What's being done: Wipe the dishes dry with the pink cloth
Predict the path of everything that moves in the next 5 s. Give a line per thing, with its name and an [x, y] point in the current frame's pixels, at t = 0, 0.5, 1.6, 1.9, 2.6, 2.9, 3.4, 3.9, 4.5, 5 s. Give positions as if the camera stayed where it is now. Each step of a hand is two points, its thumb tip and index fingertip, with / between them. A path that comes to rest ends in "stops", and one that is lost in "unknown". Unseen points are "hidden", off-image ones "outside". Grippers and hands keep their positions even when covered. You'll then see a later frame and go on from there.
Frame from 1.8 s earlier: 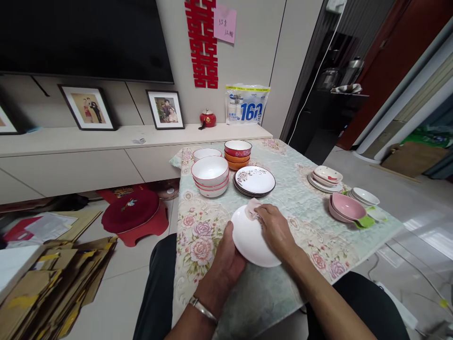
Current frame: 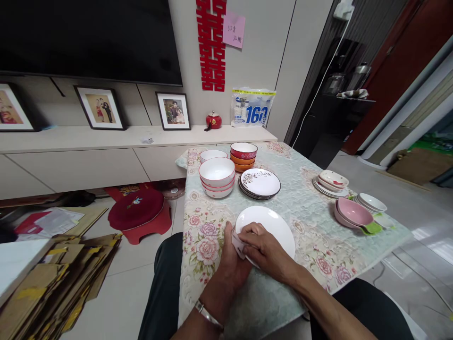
white plate: [265, 239] [264, 238] [265, 238] [265, 239] [266, 239] [266, 239] [270, 228] [279, 238] [274, 248] [272, 253]
pink cloth: [239, 245] [251, 216] [252, 253] [273, 223] [248, 235] [256, 245] [285, 237] [319, 238] [289, 215] [246, 218]
left hand: [234, 221]/[257, 225] [239, 221]/[251, 216] [240, 223]/[258, 222] [240, 222]/[254, 218] [240, 222]/[257, 221] [240, 223]/[260, 221] [240, 221]/[251, 217] [245, 219]/[262, 215] [267, 239]/[263, 221] [267, 248]/[262, 223]
right hand: [245, 247]/[235, 247] [257, 216]/[250, 208] [265, 281]/[251, 258] [279, 239]/[272, 223] [252, 268]/[243, 235] [269, 268]/[254, 252] [292, 247]/[280, 234] [306, 222]/[302, 213] [288, 218]/[286, 211] [252, 219]/[248, 220]

